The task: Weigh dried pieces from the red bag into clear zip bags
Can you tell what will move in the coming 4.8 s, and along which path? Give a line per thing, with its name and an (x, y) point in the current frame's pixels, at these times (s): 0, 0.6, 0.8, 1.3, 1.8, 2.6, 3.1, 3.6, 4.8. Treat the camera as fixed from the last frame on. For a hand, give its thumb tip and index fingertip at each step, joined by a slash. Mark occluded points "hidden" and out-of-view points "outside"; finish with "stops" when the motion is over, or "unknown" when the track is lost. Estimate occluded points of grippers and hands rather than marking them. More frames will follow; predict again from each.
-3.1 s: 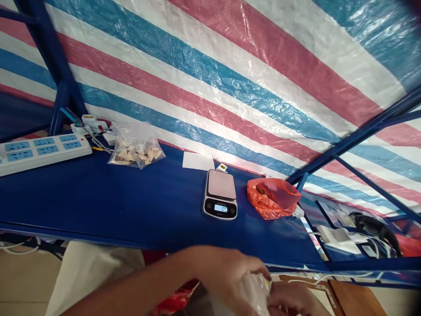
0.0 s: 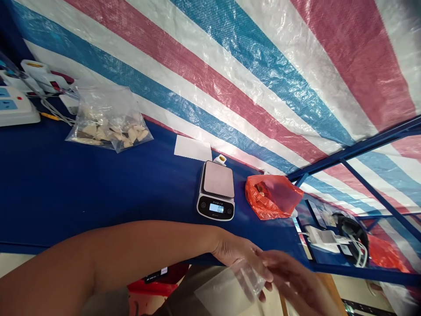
small clear zip bag: (230, 288) (229, 284) (229, 286) (233, 285) (239, 283) (240, 283) (238, 286) (239, 277) (252, 257)
handful of dried pieces: hidden hidden hidden (270, 194) (287, 232) (267, 235) (266, 250) (242, 267) (245, 261)
left hand: (273, 290)/(276, 285) (268, 289)/(273, 286) (270, 291)/(273, 287) (273, 285)/(272, 270) (256, 299)/(273, 251) (267, 282)/(272, 256) (266, 280)/(271, 268) (264, 271)/(271, 252) unknown

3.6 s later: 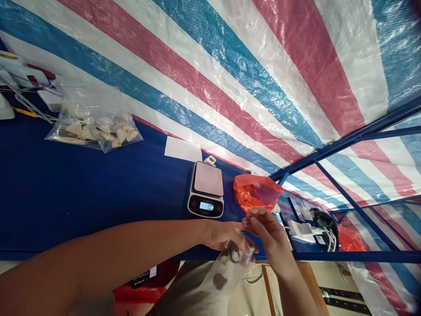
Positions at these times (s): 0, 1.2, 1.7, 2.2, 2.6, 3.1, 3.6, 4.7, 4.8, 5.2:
small clear zip bag: (228, 268) (239, 246) (216, 181) stops
handful of dried pieces: (230, 258) (232, 250) (217, 177) stops
pale dried slice: hidden hidden hidden hidden hidden hidden hidden (241, 196) (237, 198) (247, 203)
right hand: (254, 218)/(251, 214) (273, 223)/(263, 230) (237, 193)/(234, 194) (237, 205)/(249, 222) (235, 202)/(247, 218) (259, 192)/(255, 193) (236, 190)/(237, 193) (243, 196)/(239, 194) (240, 199)/(236, 196) (250, 207)/(247, 203)

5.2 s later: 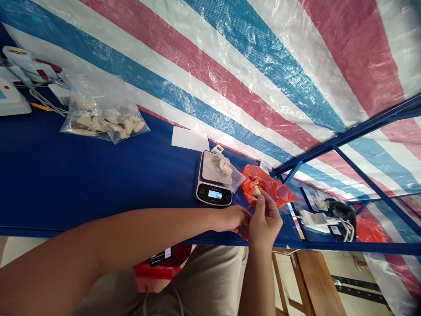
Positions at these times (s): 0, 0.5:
left hand: (251, 228)/(255, 227) (250, 216)/(243, 211)
right hand: (260, 194)/(257, 191) (268, 201)/(263, 193)

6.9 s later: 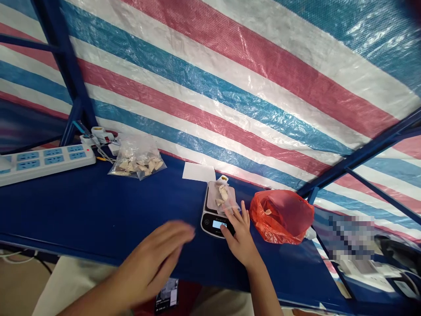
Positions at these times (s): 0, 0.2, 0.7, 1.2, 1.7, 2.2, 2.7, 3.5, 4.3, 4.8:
small clear zip bag: (223, 197) (222, 196) (218, 194) (231, 206) (228, 208) (223, 208) (217, 200) stops
handful of dried pieces: (223, 192) (222, 189) (223, 190) (232, 205) (230, 204) (230, 204) (224, 191) stops
dried slice with dark edge: hidden hidden hidden hidden hidden (274, 207) (236, 219) (228, 206) stops
right hand: (223, 224)/(222, 205) (221, 224)/(219, 207) (222, 220)/(218, 205) (268, 227)/(265, 216) (275, 208)/(272, 207) (276, 207)/(277, 206) (238, 220)/(239, 220) (248, 224)/(250, 237) (240, 227)/(252, 246) (241, 227)/(252, 245)

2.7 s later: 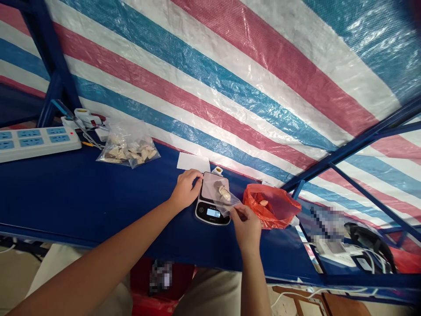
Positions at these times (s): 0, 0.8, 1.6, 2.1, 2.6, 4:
dried slice with dark edge: (230, 208) (223, 195) stops
left hand: (200, 179)/(203, 180) (192, 168)/(188, 176) (196, 176)/(182, 181) stops
right hand: (232, 208)/(233, 209) (241, 212)/(242, 224) (233, 215)/(244, 231) stops

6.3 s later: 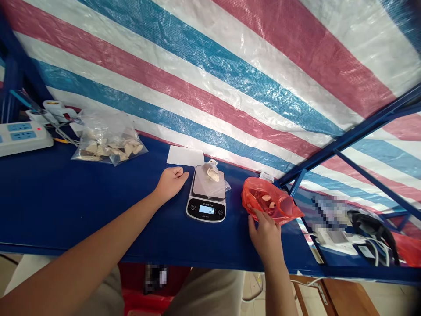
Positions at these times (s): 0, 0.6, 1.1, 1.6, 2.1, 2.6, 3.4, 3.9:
small pale dried slice: hidden hidden (223, 195) (213, 187) stops
right hand: (254, 217)/(251, 213) (265, 196)/(263, 197) (221, 194)/(225, 195) (237, 207)/(239, 217) (232, 207)/(234, 216) (232, 207)/(233, 216) (272, 200)/(266, 193) (270, 199)/(270, 199)

